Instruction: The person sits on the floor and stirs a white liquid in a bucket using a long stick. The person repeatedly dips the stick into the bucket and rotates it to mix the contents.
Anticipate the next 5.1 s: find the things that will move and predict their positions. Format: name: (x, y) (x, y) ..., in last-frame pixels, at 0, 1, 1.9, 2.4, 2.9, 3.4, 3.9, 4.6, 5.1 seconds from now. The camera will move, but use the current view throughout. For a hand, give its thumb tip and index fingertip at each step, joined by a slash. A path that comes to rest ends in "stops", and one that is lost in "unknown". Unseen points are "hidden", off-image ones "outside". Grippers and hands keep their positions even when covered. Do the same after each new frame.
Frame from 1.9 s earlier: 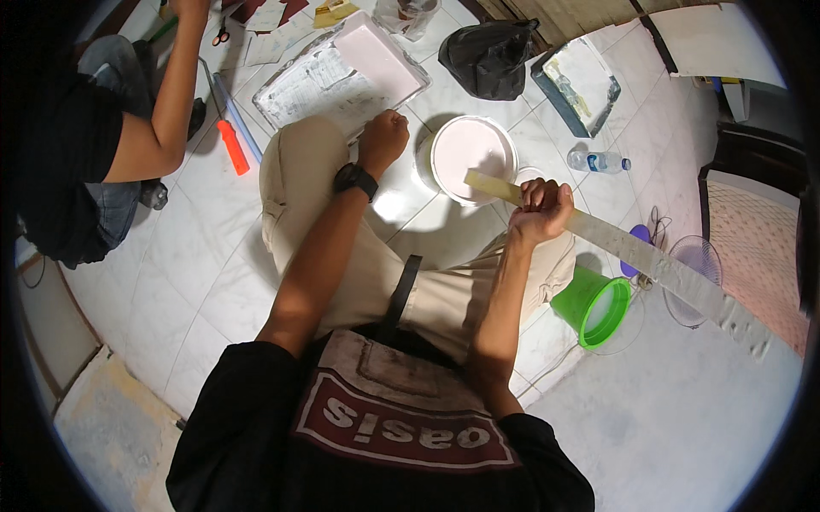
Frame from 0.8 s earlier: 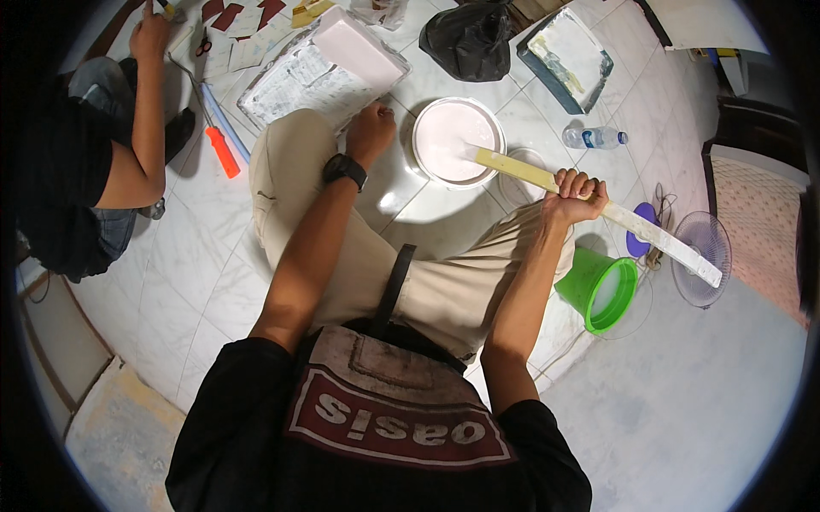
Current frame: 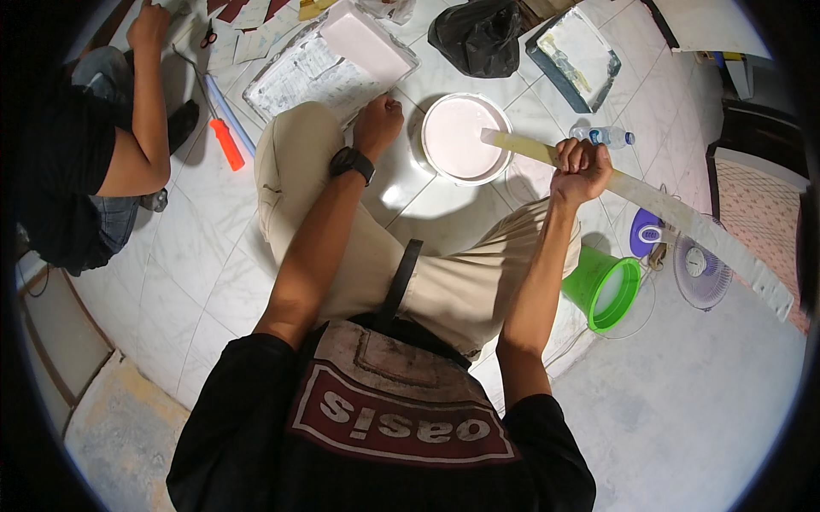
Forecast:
long paint-stained wooden stick: (620, 184) (649, 219) (611, 198) (652, 213) (611, 208) (637, 216) (691, 248) (592, 142) (605, 155)
right hand: (606, 152)/(588, 169) (651, 191)/(630, 206) (588, 166)/(571, 185) (648, 179)/(625, 194) (580, 166)/(564, 182) (627, 180)/(606, 195) (713, 237)/(685, 247) (532, 102)/(534, 129) (553, 126)/(552, 148)

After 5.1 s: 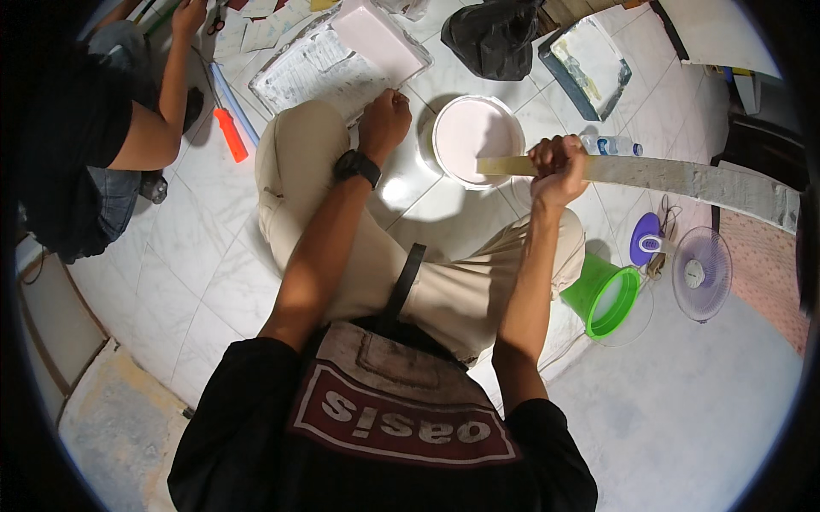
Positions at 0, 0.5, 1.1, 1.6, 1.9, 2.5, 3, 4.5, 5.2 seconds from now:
long paint-stained wooden stick: (618, 170) (620, 161) (609, 141) (607, 178) (621, 126) (617, 166) (614, 190) (619, 172) (616, 181)
left hand: (404, 98)/(403, 102) (399, 99)/(397, 101) (406, 99)/(405, 101) (403, 100)/(403, 102) (402, 100)/(407, 101) (263, 226)/(274, 184) (486, 337)/(489, 305) (433, 300)/(434, 273) (438, 287)/(437, 263)
right hand: (568, 137)/(565, 160) (569, 122)/(566, 147) (564, 105)/(560, 128) (552, 139)/(549, 163) (567, 97)/(564, 121) (573, 132)/(567, 154) (574, 156)/(566, 179) (557, 138)/(550, 163) (571, 143)/(564, 169)

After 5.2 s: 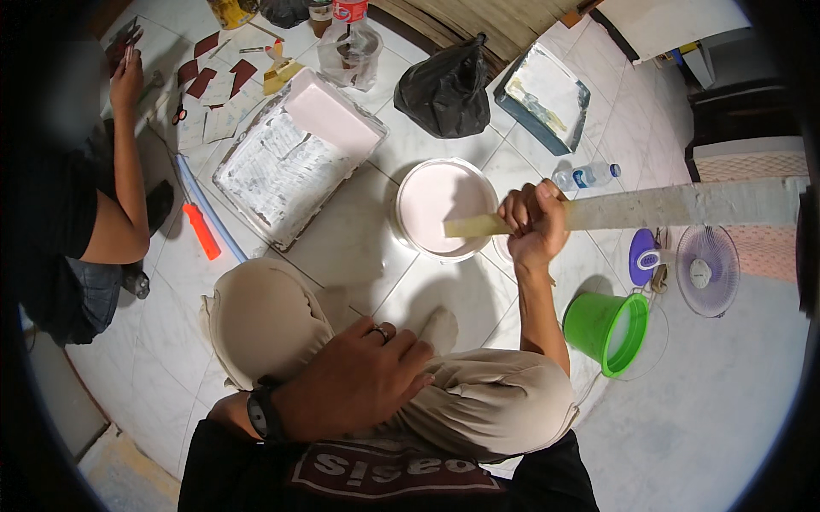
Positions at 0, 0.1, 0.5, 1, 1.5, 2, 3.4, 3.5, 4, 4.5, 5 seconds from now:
long paint-stained wooden stick: (602, 211) (597, 206) (613, 223) (616, 179) (570, 147) (567, 149) (577, 143) (565, 128) (582, 134) (598, 151) (574, 138)
left hand: (426, 381)/(419, 355) (426, 381)/(421, 355) (423, 382)/(420, 353) (420, 383)/(417, 355) (550, 322)/(563, 159) (659, 138)/(634, 155) (652, 152)/(629, 148) (641, 131)/(620, 129) (647, 141)/(632, 148) (666, 176)/(640, 172) (647, 143)/(628, 149)
right hand: (544, 184)/(543, 216) (539, 177)/(537, 208) (547, 185)/(543, 213) (540, 154)/(541, 184) (474, 185)/(479, 205) (500, 144)/(493, 153) (503, 149)/(496, 153) (489, 148)/(479, 155) (506, 139)/(502, 137) (503, 142)/(504, 134) (484, 139)/(481, 137)

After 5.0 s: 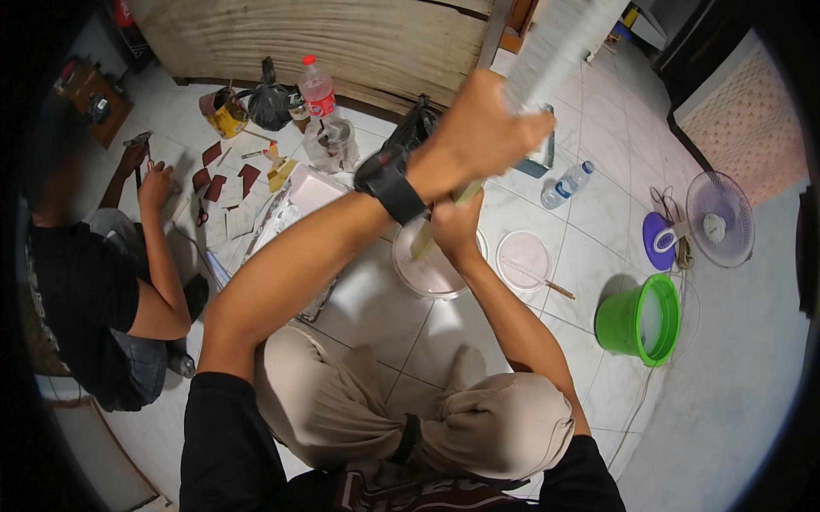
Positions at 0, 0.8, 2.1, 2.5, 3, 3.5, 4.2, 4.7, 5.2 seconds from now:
long paint-stained wooden stick: (489, 148) (523, 155) (466, 136) (478, 159) (491, 154) (490, 157) (497, 161) (494, 157) (471, 157)
left hand: (538, 120)/(523, 133) (567, 156)/(542, 159) (513, 96)/(501, 115) (522, 110)/(509, 133) (542, 115)/(529, 136) (541, 128)/(517, 146) (554, 148)/(525, 156) (553, 129)/(529, 143) (518, 92)/(508, 125)
right hand: (430, 180)/(430, 180) (452, 179)/(453, 178) (426, 170)/(424, 183) (443, 187)/(440, 196) (451, 175)/(449, 178) (446, 175)/(444, 174) (451, 182)/(453, 176) (434, 186)/(438, 176) (437, 181)/(433, 190)

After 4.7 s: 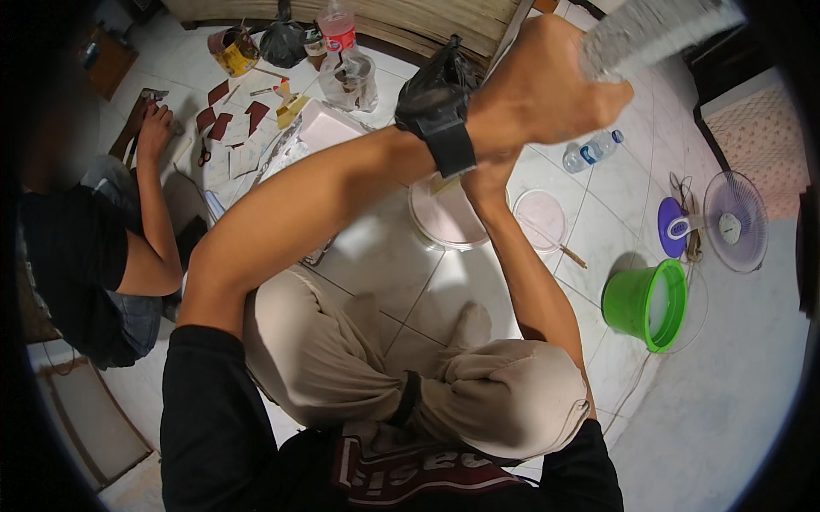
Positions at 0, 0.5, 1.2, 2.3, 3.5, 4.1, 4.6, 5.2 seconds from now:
long paint-stained wooden stick: (541, 100) (514, 97) (516, 106) (527, 103) (530, 108) (528, 108) (487, 107) (518, 128)
left hand: (617, 80)/(588, 90) (582, 34)/(566, 66) (583, 34)/(570, 68) (599, 50)/(573, 78) (604, 60)/(576, 81) (615, 57)/(590, 76) (560, 19)/(548, 52) (587, 41)/(566, 61)
right hand: (465, 125)/(470, 116) (468, 121)/(461, 131) (470, 124)/(464, 135) (479, 116)/(476, 120) (481, 119)/(478, 121) (481, 111)/(480, 117) (440, 117)/(438, 135) (468, 128)/(462, 139)

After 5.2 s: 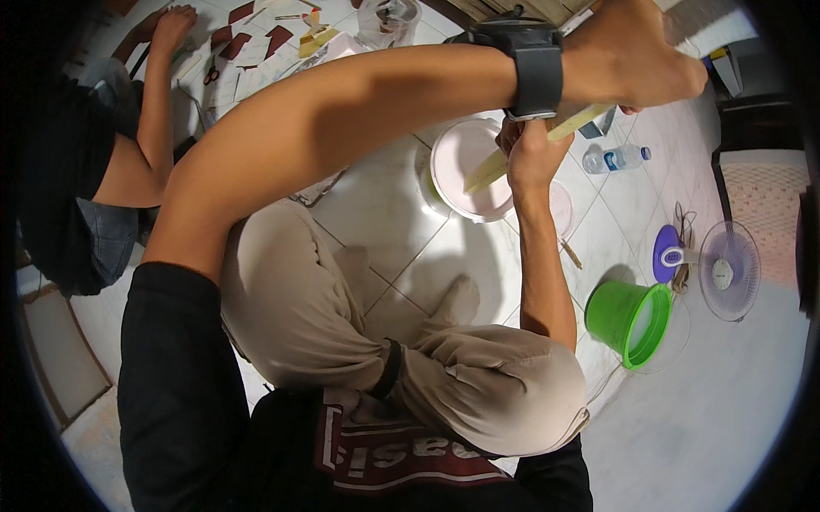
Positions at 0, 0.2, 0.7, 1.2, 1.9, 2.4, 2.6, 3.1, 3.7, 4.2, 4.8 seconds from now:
long paint-stained wooden stick: (587, 113) (605, 108) (586, 96) (598, 117) (615, 126) (655, 125) (722, 114) (615, 100) (631, 102) (590, 105) (623, 96)
left hand: (688, 62)/(660, 70) (695, 125)/(654, 98) (679, 39)/(659, 58) (706, 91)/(677, 96) (717, 134)/(690, 116) (776, 120)/(752, 117) unknown
right hand: (526, 96)/(515, 106) (522, 99)/(537, 93) (521, 89)/(511, 104) (544, 98)/(535, 105) (546, 109)/(544, 112) (575, 84)/(556, 99) (635, 66)/(602, 73) (558, 76)/(545, 87) (562, 66)/(548, 80) (532, 97)/(520, 107) (564, 69)/(557, 74)

